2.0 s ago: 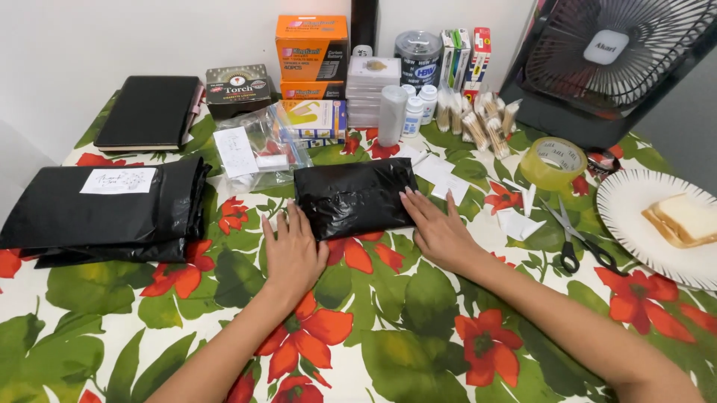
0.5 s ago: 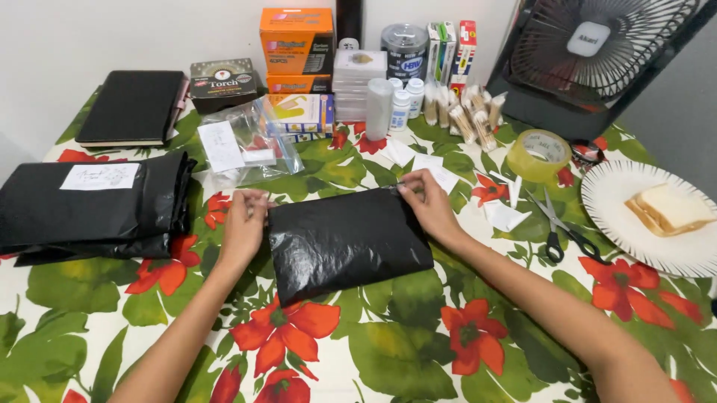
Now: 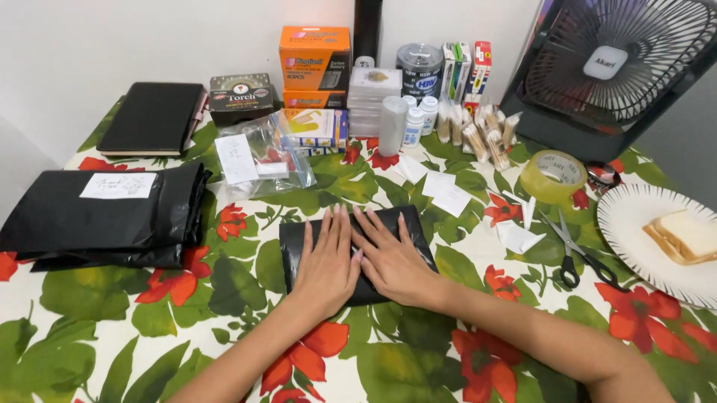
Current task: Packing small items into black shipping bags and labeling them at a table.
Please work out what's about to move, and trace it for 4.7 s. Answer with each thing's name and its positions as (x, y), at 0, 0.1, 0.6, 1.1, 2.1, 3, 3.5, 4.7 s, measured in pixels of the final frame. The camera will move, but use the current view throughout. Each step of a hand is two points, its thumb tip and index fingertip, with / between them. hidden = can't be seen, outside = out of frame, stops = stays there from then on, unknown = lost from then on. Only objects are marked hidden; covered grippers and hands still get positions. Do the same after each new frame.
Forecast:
clear zip bag of labels: (262, 156) (262, 156) (262, 156) (262, 156) (262, 156) (260, 154) (271, 144) (320, 132)
left hand: (360, 253)/(348, 213) (363, 254)/(347, 218) (354, 250)/(337, 219) (354, 250)/(331, 217) (281, 214)/(281, 205) (280, 214)/(281, 206) (277, 184)/(287, 188) (293, 121)/(295, 146)
right hand: (362, 257)/(342, 225) (364, 258)/(344, 227) (363, 253)/(355, 218) (384, 248)/(380, 212) (419, 206)/(411, 201) (305, 166)/(311, 164) (301, 149)/(308, 151) (348, 136)/(350, 109)

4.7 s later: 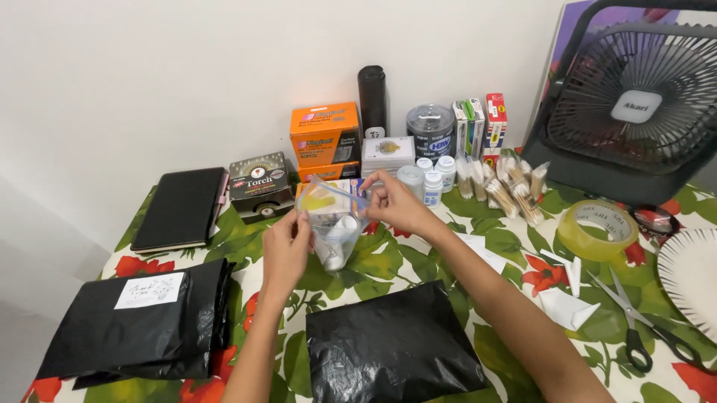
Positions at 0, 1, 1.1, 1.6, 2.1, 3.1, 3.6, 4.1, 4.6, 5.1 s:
clear zip bag of labels: (334, 224) (339, 237) (339, 237) (336, 237) (332, 237) (262, 227) (247, 227) stops
white thank-you sticker label: hidden hidden hidden (339, 213) (342, 221) (363, 201) (358, 230) (342, 213) (362, 204) (359, 224)
left hand: (306, 216)/(310, 239) (341, 229)/(339, 255) (342, 229)/(341, 255) (334, 225)/(336, 251) (327, 220)/(330, 246) (289, 208)/(295, 206) (360, 244)/(358, 219) (340, 215)/(333, 213) (329, 226)/(344, 223) (344, 235)/(348, 235)
right hand: (364, 219)/(362, 190) (352, 237)/(352, 234) (348, 236)/(351, 237) (352, 220)/(341, 204) (357, 214)/(348, 210) (372, 197)/(353, 181) (370, 228)/(342, 194) (347, 231)/(342, 202) (361, 203)/(369, 190) (349, 215)/(350, 220)

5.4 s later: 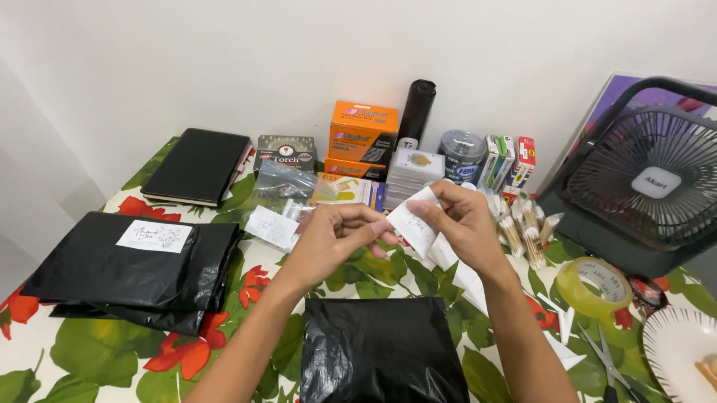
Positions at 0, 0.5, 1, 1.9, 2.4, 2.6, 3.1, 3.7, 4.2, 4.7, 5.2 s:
white thank-you sticker label: (416, 221) (421, 224) (427, 235) (403, 247) (405, 251) (405, 250) (402, 245) (406, 248) (397, 226) (401, 222) (424, 238)
left hand: (385, 227)/(395, 230) (388, 232)/(394, 225) (391, 245)/(400, 235) (401, 240)/(406, 241) (397, 239)/(406, 242) (398, 242)/(405, 244) (401, 247)/(403, 249) (399, 251)/(408, 249) (401, 241)/(405, 247) (394, 226)/(387, 234) (397, 233)/(403, 253)
right hand: (413, 204)/(410, 209) (415, 204)/(412, 211) (412, 216)/(411, 225) (413, 249)/(408, 242) (415, 253)/(405, 238) (416, 253)/(406, 238) (418, 253)/(407, 242) (418, 259)/(410, 247) (419, 253)/(407, 240) (415, 243)/(399, 214) (418, 251)/(408, 193)

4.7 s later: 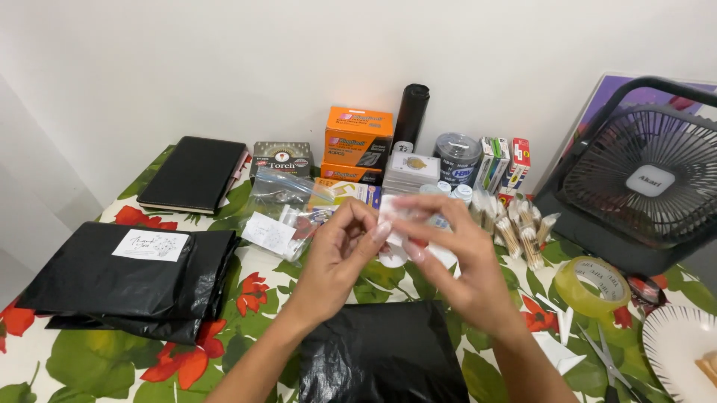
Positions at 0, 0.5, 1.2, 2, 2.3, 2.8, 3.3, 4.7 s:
white thank-you sticker label: (392, 227) (416, 243) (420, 248) (422, 251) (424, 253) (401, 260) (400, 258) (392, 235)
left hand: (385, 231)/(378, 239) (389, 238)/(396, 258) (392, 264)/(398, 261) (392, 265)/(398, 260) (399, 266)/(408, 265) (396, 247)/(401, 251) (400, 255)/(411, 252) (393, 253)/(403, 258)
right hand: (407, 247)/(390, 219) (411, 256)/(400, 198) (411, 251)/(389, 207) (413, 253)/(389, 206) (414, 253)/(388, 206) (425, 218)/(424, 189) (413, 264)/(408, 254) (421, 242)/(414, 245)

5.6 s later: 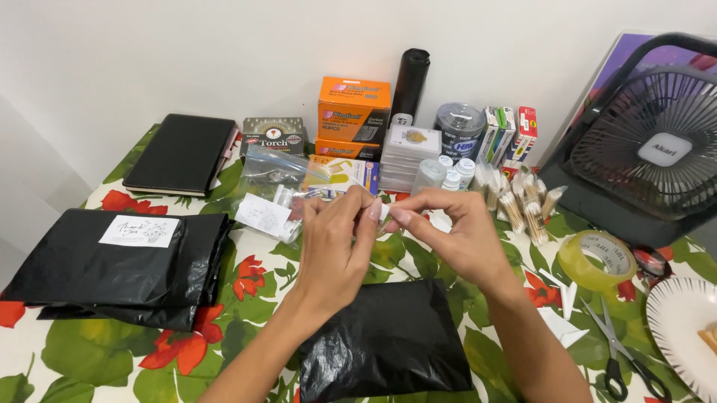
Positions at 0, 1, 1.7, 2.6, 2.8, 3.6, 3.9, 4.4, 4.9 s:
white thank-you sticker label: (379, 210) (385, 210) (377, 221) (414, 168) (434, 161) (563, 159) (546, 170) (523, 169) (411, 176)
white sticker backing paper: hidden hidden (366, 243) (358, 192) (361, 195) (376, 233) (450, 230) (438, 236) (438, 236)
left hand: (378, 206)/(377, 227) (372, 199)/(369, 223) (368, 192)/(369, 222) (336, 181)/(344, 215) (332, 187)/(344, 221) (381, 219)/(386, 239) (468, 238)/(460, 220) (464, 199)/(473, 189) (409, 154)/(393, 172)
right hand: (394, 217)/(381, 210) (393, 191)/(398, 216) (386, 197)/(385, 216) (451, 154)/(440, 176) (477, 142)/(469, 168) (594, 128)/(581, 150) (579, 133)/(570, 157) (539, 145)/(589, 105) (404, 184)/(447, 127)

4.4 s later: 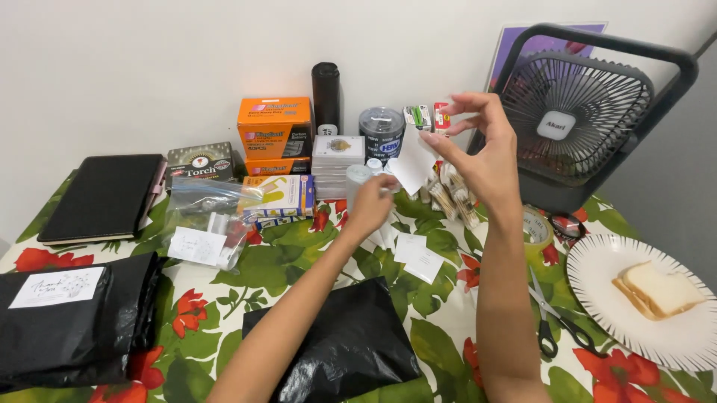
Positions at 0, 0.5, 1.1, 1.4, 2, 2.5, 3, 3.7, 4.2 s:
white thank-you sticker label: (413, 163) (317, 185) (275, 211) (304, 269) (316, 310) (319, 326) (325, 329) stops
left hand: (392, 196)/(400, 186) (313, 165)/(306, 183) (248, 203)/(244, 208) (282, 289)/(277, 267) (290, 338)/(290, 306) (291, 350)/(290, 321) (301, 341)/(295, 324) (303, 341)/(295, 325) (303, 350)/(291, 332)
right hand: (422, 140)/(455, 98) (309, 194)/(328, 136) (295, 239)/(307, 193) (335, 255)/(327, 257) (348, 302)/(348, 304) (336, 313)/(358, 329) (340, 319)/(362, 327) (333, 331)/(357, 329) (335, 333)/(359, 329)

